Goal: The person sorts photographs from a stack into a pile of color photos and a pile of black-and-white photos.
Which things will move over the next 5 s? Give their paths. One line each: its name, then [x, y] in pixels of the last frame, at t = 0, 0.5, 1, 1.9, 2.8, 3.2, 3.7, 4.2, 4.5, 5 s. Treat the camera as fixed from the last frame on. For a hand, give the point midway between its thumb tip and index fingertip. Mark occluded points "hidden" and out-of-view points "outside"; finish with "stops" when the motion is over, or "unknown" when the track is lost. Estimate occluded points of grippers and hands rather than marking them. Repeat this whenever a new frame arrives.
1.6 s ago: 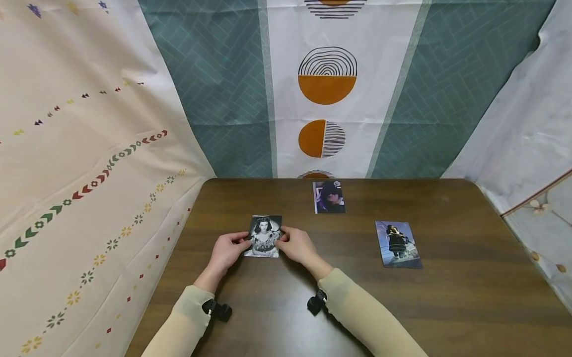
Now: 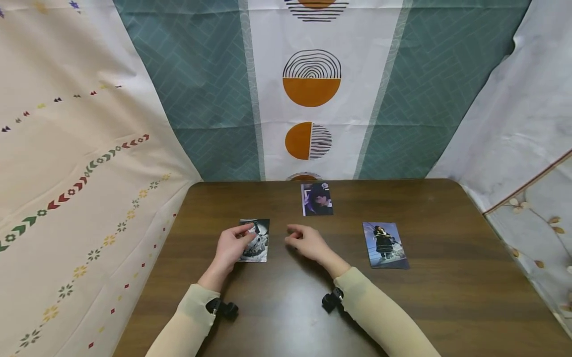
left hand: [252, 231] [286, 226] [305, 220] [301, 206] [302, 205] [301, 204] [301, 205] [301, 206] [299, 207] [297, 209]
right hand: [284, 233] [306, 230] [320, 220] [330, 201] [329, 200] [326, 201] [326, 202] [326, 203] [326, 205] [327, 209]

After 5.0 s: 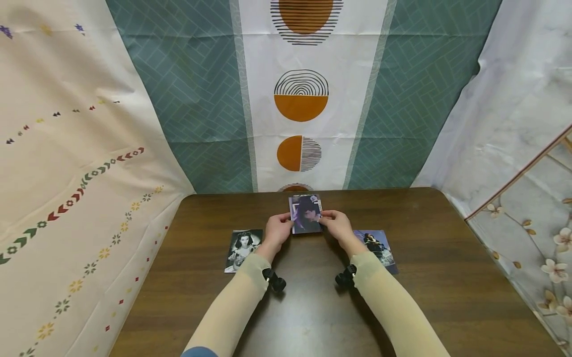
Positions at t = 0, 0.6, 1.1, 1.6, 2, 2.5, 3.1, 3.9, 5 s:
purple and black color photo: [307, 214] [307, 220] [318, 226] [346, 231] [368, 242] [375, 247] stops
left hand: [290, 218] [291, 223] [303, 229] [332, 235] [353, 244] [361, 250] [360, 253] [360, 252] [332, 237]
right hand: [318, 217] [320, 223] [331, 228] [360, 235] [380, 245] [390, 250] [390, 253] [391, 254] [360, 234]

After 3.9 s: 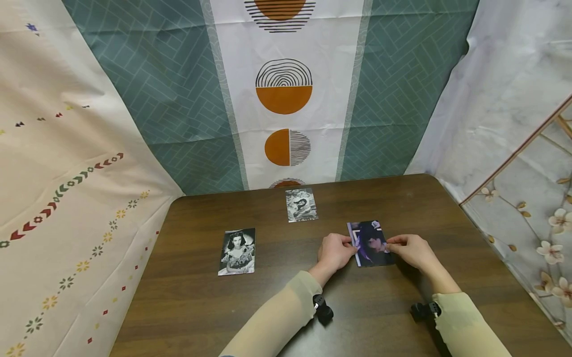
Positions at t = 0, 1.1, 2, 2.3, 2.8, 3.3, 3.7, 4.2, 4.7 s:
left hand: [354, 246] [325, 232] [288, 222] [286, 219] [285, 209] stops
right hand: [385, 246] [353, 228] [312, 218] [312, 215] [313, 205] stops

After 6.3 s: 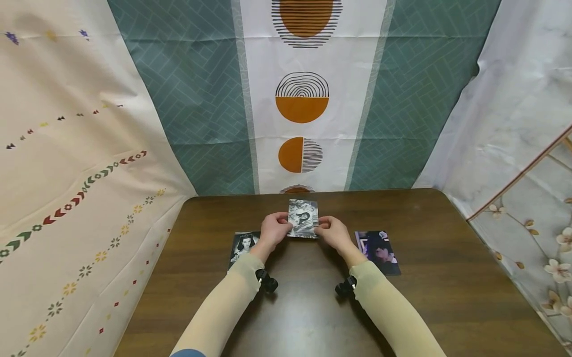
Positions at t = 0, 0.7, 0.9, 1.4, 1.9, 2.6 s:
light gray black-and-white photo of a figure: [303, 218] [283, 229] [275, 233] [256, 241] [246, 249] [246, 252]
left hand: [287, 221] [267, 232] [259, 236] [240, 245] [228, 253] [229, 256]
right hand: [315, 225] [295, 234] [287, 237] [268, 244] [257, 252] [257, 256]

